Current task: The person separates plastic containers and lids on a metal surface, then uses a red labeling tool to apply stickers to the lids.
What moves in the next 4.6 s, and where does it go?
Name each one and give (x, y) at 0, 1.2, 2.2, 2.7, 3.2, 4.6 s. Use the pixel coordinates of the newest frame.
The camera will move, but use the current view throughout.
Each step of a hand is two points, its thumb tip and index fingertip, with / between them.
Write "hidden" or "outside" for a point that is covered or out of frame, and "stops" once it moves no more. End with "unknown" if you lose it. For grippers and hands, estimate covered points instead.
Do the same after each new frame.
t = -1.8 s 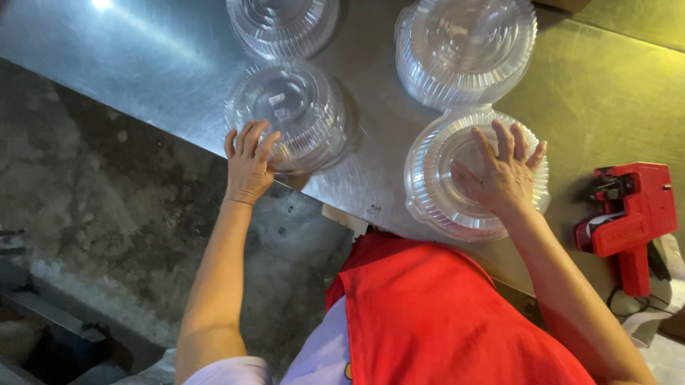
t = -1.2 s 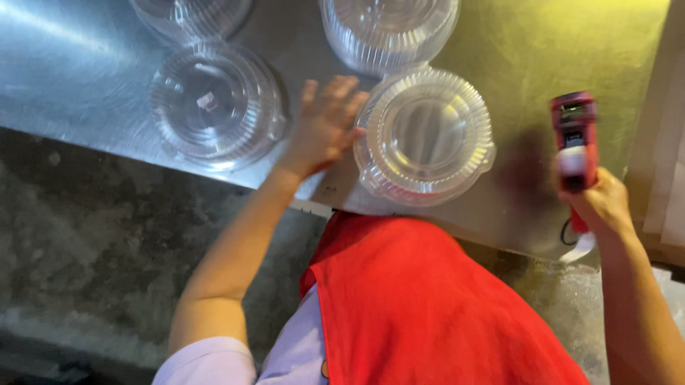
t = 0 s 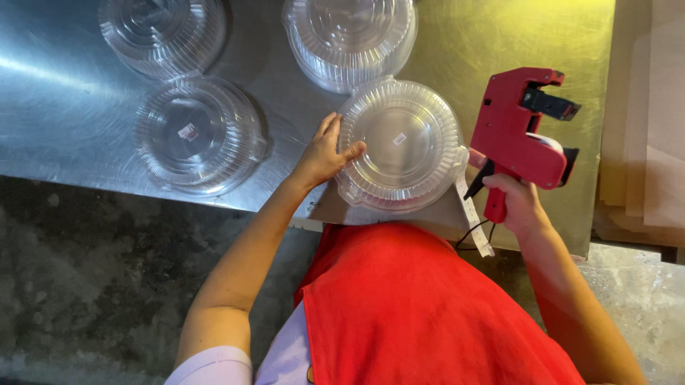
red labeling gun: (516, 134) (582, 125) (564, 117) (564, 127) (564, 127) (557, 117)
clear plastic container lids: (400, 143) (402, 125) (402, 142) (401, 143) (418, 122) (402, 88)
left hand: (364, 148)/(336, 115) (414, 199)/(427, 134) (361, 154)/(340, 123) (360, 154)/(340, 127) (413, 171)/(421, 137) (399, 131)/(428, 101)
right hand: (491, 182)/(490, 160) (528, 161)/(510, 127) (527, 161)/(535, 145) (463, 164)/(470, 147) (484, 154)/(477, 131) (525, 173)/(537, 157)

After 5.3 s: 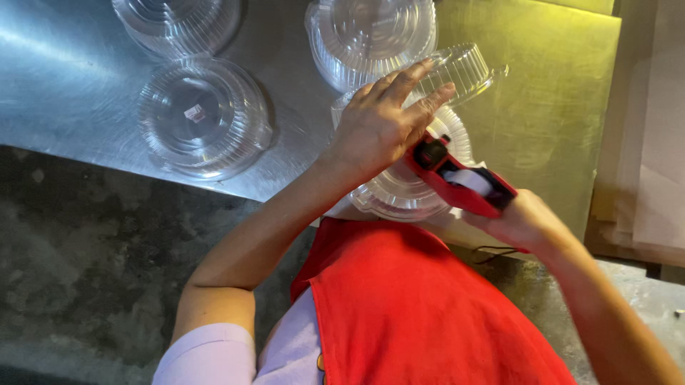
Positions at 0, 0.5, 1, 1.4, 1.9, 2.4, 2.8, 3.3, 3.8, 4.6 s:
red labeling gun: (462, 180) (540, 162) (534, 160) (583, 142) (581, 134) (557, 165) (557, 165) (557, 165) (536, 156) (549, 163)
clear plastic container lids: (423, 86) (426, 88) (425, 90) (421, 106) (417, 103) (420, 100) (421, 105) (416, 102) (427, 77) (423, 77)
left hand: (430, 123)/(451, 89) (432, 129)/(450, 93) (430, 136)/(452, 102) (425, 159)/(439, 156) (429, 179)/(443, 130) (429, 171)/(445, 123) (439, 176)/(446, 127) (436, 144)/(436, 100) (435, 116)/(442, 84) (433, 120)/(442, 86)
right hand: (470, 219)/(483, 197) (527, 193)/(545, 193) (504, 202)/(500, 174) (534, 184)/(524, 153) (528, 174)/(528, 155) (484, 173)/(474, 159) (477, 158)/(468, 144) (455, 174)/(458, 171) (517, 191)/(552, 182) (540, 204)/(568, 191)

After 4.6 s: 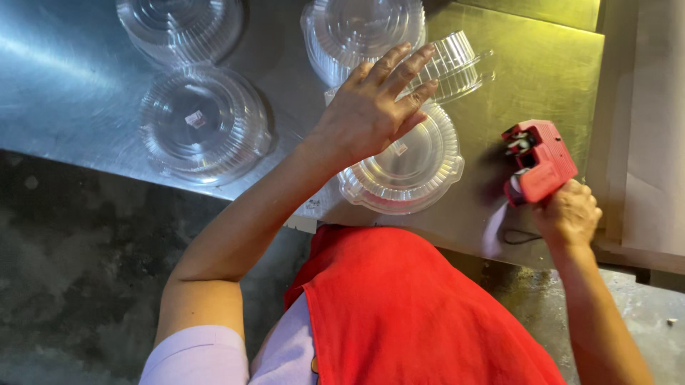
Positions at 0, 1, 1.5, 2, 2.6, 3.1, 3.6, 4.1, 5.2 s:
clear plastic container lids: (412, 77) (413, 80) (413, 82) (413, 80) (403, 88) (408, 97) (413, 101) (414, 103) (411, 77)
left hand: (423, 118)/(430, 86) (424, 123)/(429, 90) (424, 124)/(429, 93) (421, 122)/(426, 92) (414, 137)/(420, 99) (421, 143)/(430, 107) (421, 143)/(430, 111) (425, 148)/(433, 117) (415, 110)/(430, 85)
right hand: (531, 203)/(558, 190) (453, 173)/(462, 162) (454, 170)/(470, 161) (461, 170)/(468, 170) (463, 173)/(471, 171) (490, 152)/(485, 141) (478, 155)/(470, 130) (462, 136)/(458, 126) (516, 218)/(553, 208)

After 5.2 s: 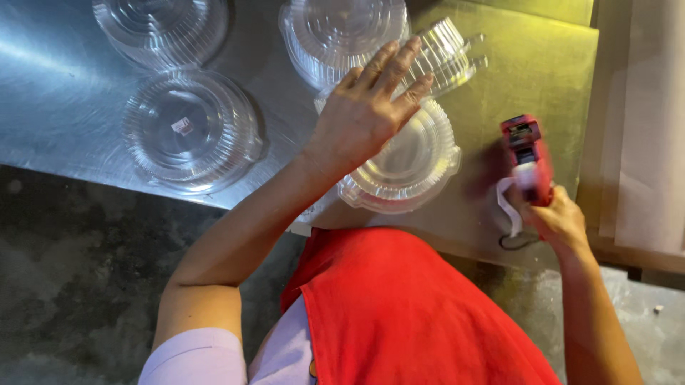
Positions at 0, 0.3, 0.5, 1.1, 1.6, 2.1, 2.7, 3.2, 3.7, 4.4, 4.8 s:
red labeling gun: (527, 160) (442, 164) (515, 176) (531, 163) stops
clear plastic container lids: (407, 71) (404, 70) (399, 68) (408, 73) (408, 77) (410, 80) (399, 76) (397, 94) (403, 97) (402, 89) (405, 120)
left hand: (411, 105)/(426, 78) (405, 108)/(425, 77) (389, 103)/(419, 76) (404, 113)/(420, 86) (408, 117)/(423, 90) (410, 116)/(425, 90) (389, 111)/(419, 84) (405, 124)/(424, 100) (418, 133)/(427, 106) (420, 122)/(421, 88) (423, 173)/(452, 146)
right hand: (514, 210)/(551, 198) (458, 207)/(480, 169) (517, 223)/(525, 223) (436, 160)/(450, 160) (444, 155)/(454, 136) (446, 156)/(454, 146) (455, 151)/(469, 144) (477, 135)/(474, 122) (463, 131)/(456, 106) (454, 154)/(452, 151) (457, 159)/(446, 149)

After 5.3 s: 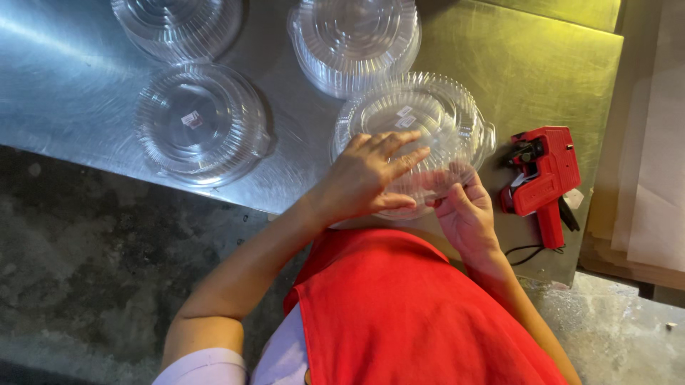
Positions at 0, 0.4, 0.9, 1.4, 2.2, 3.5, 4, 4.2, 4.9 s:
clear plastic container lids: (411, 130) (404, 135) (416, 125) (407, 118) (402, 110) hidden (216, 76) (213, 84) (240, 141)
left hand: (410, 207)/(424, 152) (416, 212)/(437, 196) (426, 198)/(432, 152) (430, 183)/(447, 140) (413, 177)/(416, 112) outside (210, 120)/(230, 105) (223, 162)/(237, 149) (238, 215)/(247, 187)
right hand: (458, 188)/(452, 167) (454, 198)/(448, 175) (456, 185)/(454, 153) (444, 178)/(442, 169) (435, 162)/(436, 132) (388, 149)/(408, 113) (394, 164)/(410, 125) (396, 167)/(413, 129) (392, 167)/(408, 132)

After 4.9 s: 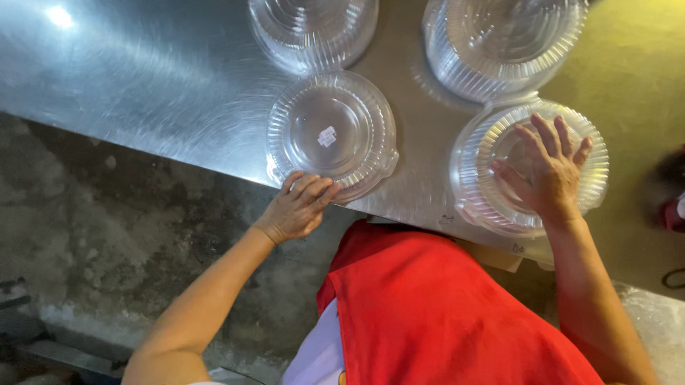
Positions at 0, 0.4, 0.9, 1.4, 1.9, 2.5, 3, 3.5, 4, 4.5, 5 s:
red labeling gun: (675, 212) outside (648, 187) (614, 229) (615, 199) stops
clear plastic container lids: (330, 136) (303, 138) (266, 134) stops
clear plastic container lid: (530, 166) (530, 166) (530, 166) (530, 166) (489, 168) (506, 165) (526, 156) (520, 152) (509, 155) (491, 160) (474, 161)
left hand: (320, 211)/(336, 184) (341, 198)/(352, 184) (423, 162)/(420, 129) (426, 171)/(420, 134) (428, 169)/(407, 136) (433, 165)/(411, 133) (497, 232)/(525, 214) (512, 234)/(528, 204) (499, 243)/(526, 212) (510, 230)/(532, 204) (501, 229)/(519, 210)
right hand: (493, 169)/(515, 132) (678, 201)/outside (610, 226)/(645, 208) (592, 265)/(617, 229) (534, 213)/(542, 194) (556, 198)/(565, 186) (574, 194)/(570, 171) (551, 213)/(544, 179) (538, 222)/(543, 188) (516, 219)/(517, 199) (503, 224)/(503, 204)

